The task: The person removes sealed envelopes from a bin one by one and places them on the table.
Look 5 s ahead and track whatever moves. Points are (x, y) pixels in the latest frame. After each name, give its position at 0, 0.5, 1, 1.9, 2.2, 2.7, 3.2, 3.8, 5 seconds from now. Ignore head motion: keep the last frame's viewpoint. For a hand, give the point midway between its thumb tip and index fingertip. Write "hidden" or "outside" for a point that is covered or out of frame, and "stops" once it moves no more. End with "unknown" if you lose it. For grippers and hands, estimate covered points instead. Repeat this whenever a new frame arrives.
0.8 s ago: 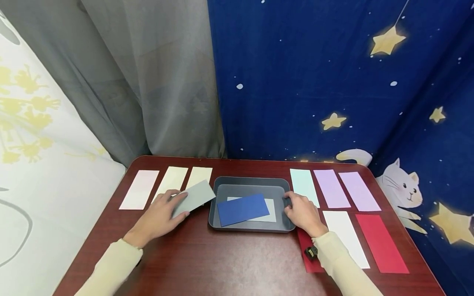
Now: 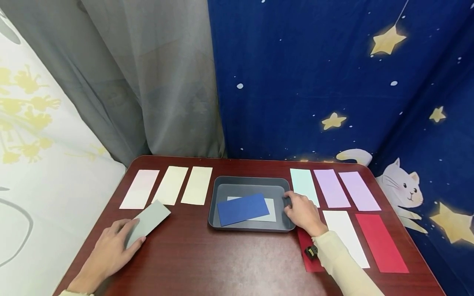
gray-green envelope: (143, 225) (120, 235) (114, 241) (117, 239) (113, 241) stops
left hand: (135, 230) (113, 238) (108, 244) (112, 240) (121, 231) (168, 200) (207, 192) (233, 198) (247, 211)

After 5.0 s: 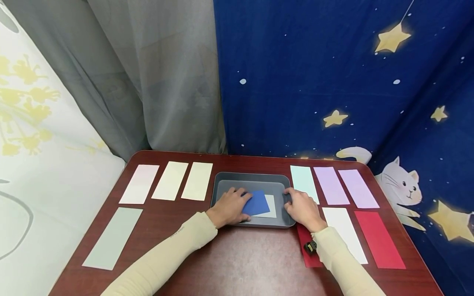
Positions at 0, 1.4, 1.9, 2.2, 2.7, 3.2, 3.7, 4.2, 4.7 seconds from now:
dark blue envelope: (245, 205) (227, 194) (200, 202) (181, 216) (162, 235) (155, 236) stops
left hand: (248, 207) (227, 192) (199, 198) (180, 211) (162, 225) (155, 226) (166, 217) (193, 204) (221, 200)

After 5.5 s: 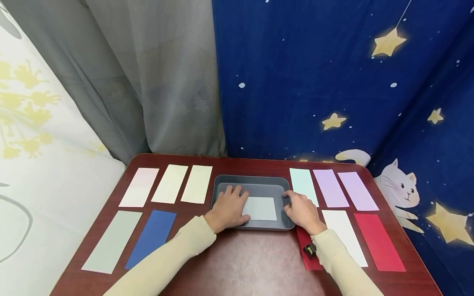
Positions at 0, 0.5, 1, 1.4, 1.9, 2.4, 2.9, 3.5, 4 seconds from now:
gray-green envelope: (251, 208) (251, 208) (252, 209) (251, 208) (252, 202) (243, 197) (226, 197) (201, 214) (188, 235)
left hand: (244, 206) (247, 212) (246, 211) (246, 211) (247, 203) (236, 198) (219, 198) (198, 214) (187, 234)

